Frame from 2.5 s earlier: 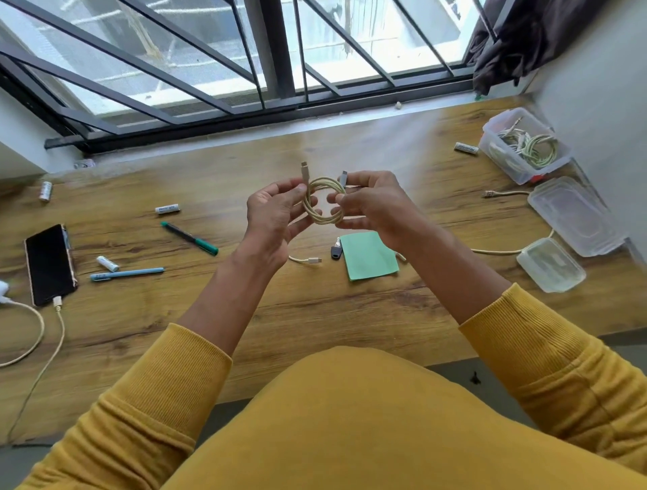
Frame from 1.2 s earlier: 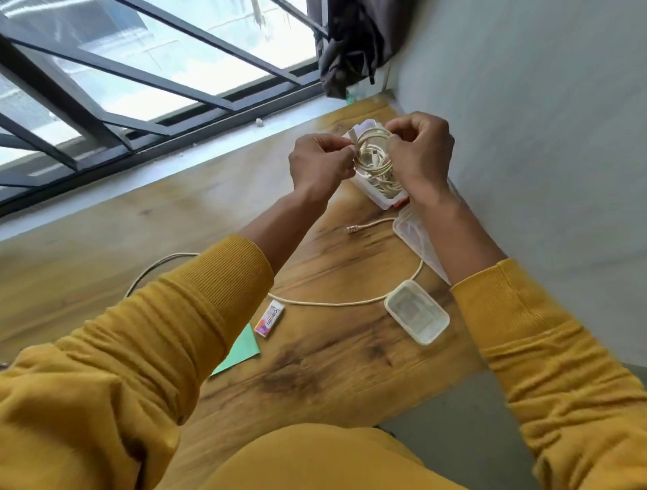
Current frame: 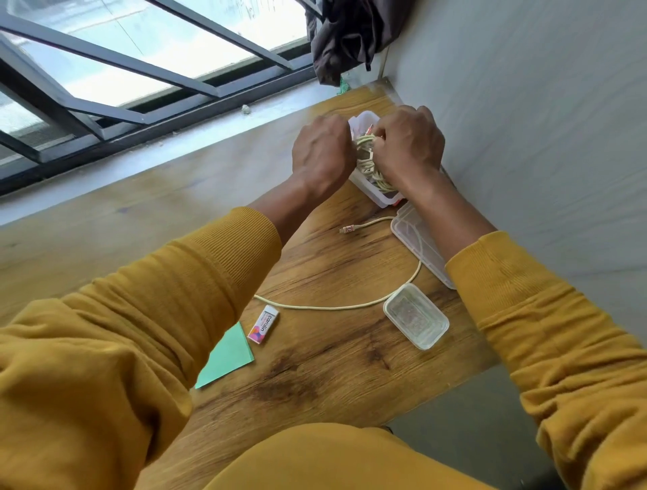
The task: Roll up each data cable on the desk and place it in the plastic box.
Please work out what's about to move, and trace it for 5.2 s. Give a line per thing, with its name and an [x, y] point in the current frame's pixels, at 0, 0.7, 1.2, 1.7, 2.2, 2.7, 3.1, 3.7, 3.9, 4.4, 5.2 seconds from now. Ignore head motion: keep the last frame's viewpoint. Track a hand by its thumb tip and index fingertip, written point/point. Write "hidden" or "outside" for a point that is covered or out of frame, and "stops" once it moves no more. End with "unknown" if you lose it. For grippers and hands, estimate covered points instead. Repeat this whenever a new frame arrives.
cream data cable: [283, 305] [283, 305] [283, 305] [163, 305] [154, 344] [125, 363] [227, 329] [217, 333] [192, 335] [146, 357] [195, 227]
left hand: [344, 139]/[342, 146] [225, 245]/[232, 236] [107, 349]/[121, 330] [62, 392]/[83, 355] [31, 347]/[40, 328] [46, 317]/[74, 309] [163, 322]/[182, 311] [169, 298]/[186, 294] [141, 287]/[159, 294] [90, 259]/[109, 267] [159, 282]/[170, 276]
right hand: [391, 133]/[382, 131] [270, 234]/[260, 227] [148, 347]/[140, 341] [123, 369]/[118, 365] [66, 388]/[64, 374] [32, 313]/outside [150, 207]/[143, 162] [176, 207]/[140, 192] [165, 253]/[149, 279] [86, 307]/[114, 352] [186, 185]/[146, 211]

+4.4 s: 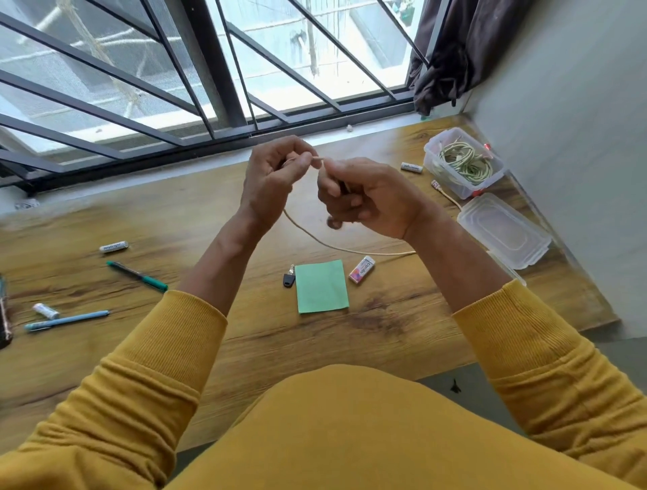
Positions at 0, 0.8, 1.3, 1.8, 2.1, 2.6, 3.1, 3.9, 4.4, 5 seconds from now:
cream data cable: [313, 237] [354, 163] [334, 169] [341, 146] [349, 133] [342, 158] [329, 155] [342, 143] [295, 188] [291, 158]
left hand: [309, 156]/[317, 164] [341, 181]/[341, 185] [324, 140]/[320, 134] [312, 139]/[323, 146] [332, 172]/[336, 157] [332, 160]/[327, 172] [312, 126]/[304, 153] [325, 206]/[330, 222] [272, 166]/[268, 191] [261, 179]/[276, 201]
right hand: [324, 167]/[335, 195] [374, 122]/[348, 133] [339, 129]/[331, 192] [343, 108]/[321, 130] [366, 96]/[328, 90] [331, 138]/[324, 173] [325, 146]/[344, 181] [337, 129]/[322, 128] [281, 166]/[279, 216] [280, 131]/[247, 138]

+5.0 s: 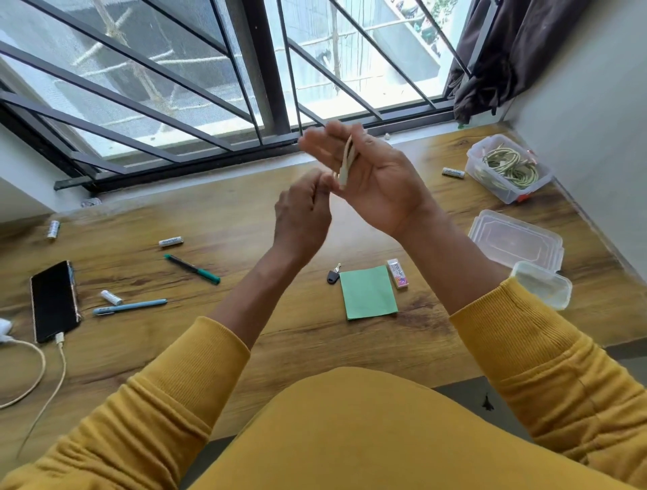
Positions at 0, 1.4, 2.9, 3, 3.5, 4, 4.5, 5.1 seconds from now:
cream data cable: [348, 158] [337, 163] [313, 209] [311, 210] [292, 212] [296, 211] [293, 204] [297, 190]
left hand: [326, 175]/[337, 196] [334, 172]/[330, 164] [310, 191]/[304, 206] [306, 192]/[301, 204] [278, 197]/[275, 202] [277, 196]/[278, 189] [278, 180]/[279, 171] [281, 165]/[285, 161]
right hand: [351, 129]/[323, 135] [345, 154]/[308, 160] [309, 179]/[286, 202] [307, 181]/[282, 202] [309, 191]/[308, 188] [296, 203]/[298, 212] [301, 188]/[293, 200] [306, 178]/[296, 180]

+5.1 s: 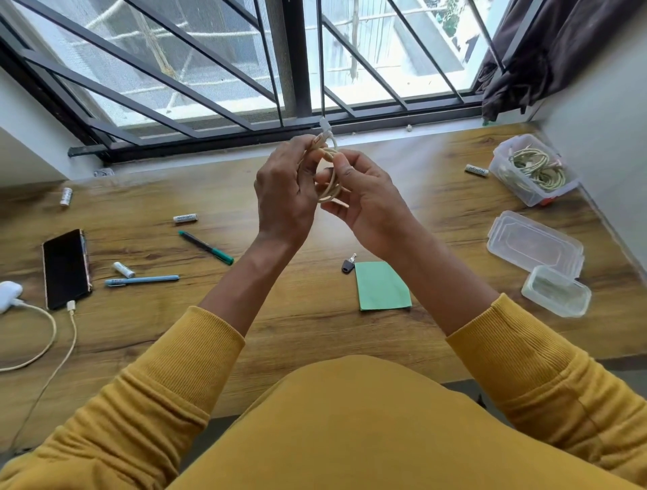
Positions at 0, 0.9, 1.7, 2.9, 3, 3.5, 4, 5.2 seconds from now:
cream data cable: [327, 175] [322, 173] [336, 186] [324, 186] [322, 188] [327, 200] [336, 196] [342, 201]
left hand: [314, 147]/[316, 143] [303, 144]/[308, 142] [338, 159]/[343, 155] [316, 164]/[317, 153] [313, 162]/[315, 152] [318, 176]/[329, 164] [319, 170]/[309, 170] [337, 189]/[332, 183]
right hand: [337, 162]/[326, 164] [339, 164]/[333, 165] [340, 181]/[347, 179] [339, 179]/[332, 165] [339, 176]/[328, 168] [337, 195]/[334, 189] [346, 187]/[344, 181] [350, 193]/[350, 188]

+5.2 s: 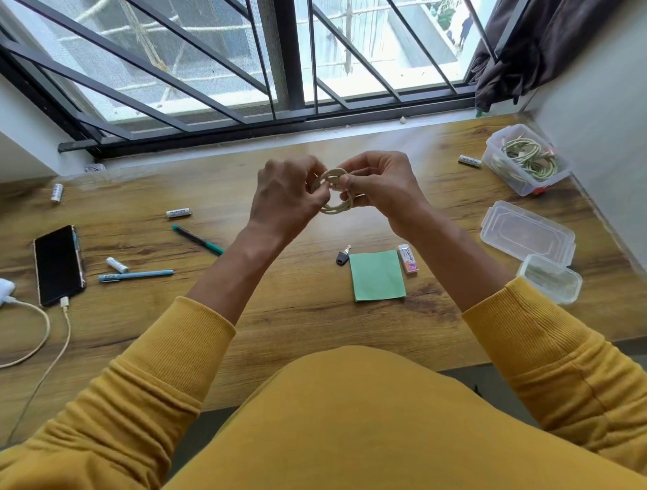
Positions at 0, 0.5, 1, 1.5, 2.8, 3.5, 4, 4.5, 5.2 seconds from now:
cream data cable: [335, 191] [331, 182] [343, 179] [360, 178] [509, 160] [529, 142] [526, 148] [528, 144] [533, 143]
left hand: [330, 179]/[325, 174] [326, 167]/[320, 161] [337, 173]/[334, 161] [353, 173]/[352, 160] [489, 156]/[487, 152] [504, 134]/[513, 129] [510, 129]/[513, 134] [510, 130]/[516, 130] [519, 150]/[521, 140]
right hand: [343, 183]/[342, 178] [334, 173]/[344, 171] [351, 168]/[362, 164] [366, 173]/[378, 167] [527, 159]/[530, 154] [551, 128]/[552, 125] [542, 137]/[540, 137] [551, 131]/[550, 129] [569, 156]/[566, 150]

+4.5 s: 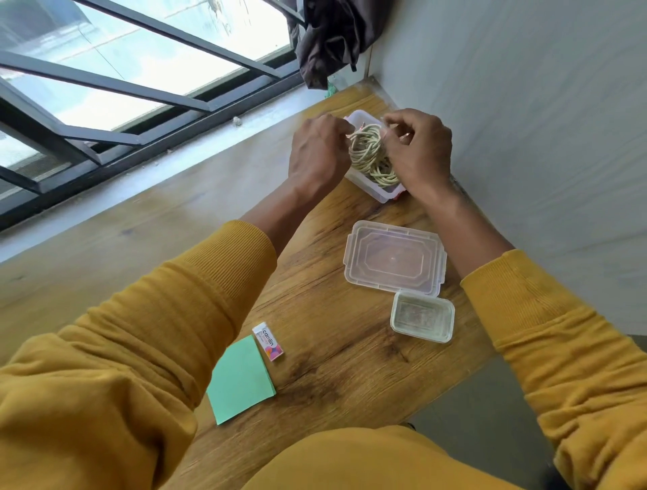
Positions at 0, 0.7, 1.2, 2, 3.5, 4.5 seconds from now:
clear plastic lid: [394, 258] [394, 258] [394, 258] [402, 242] [371, 139] [370, 146]
left hand: [340, 132]/[351, 127] [354, 162]/[356, 145] [351, 229]/[341, 226] [341, 225]/[349, 229] [326, 136]/[328, 126] [327, 153]/[329, 137]
right hand: [384, 125]/[385, 119] [413, 154]/[410, 143] [416, 202]/[412, 200] [468, 237]/[459, 222] [364, 179]/[375, 145] [364, 178]/[375, 151]

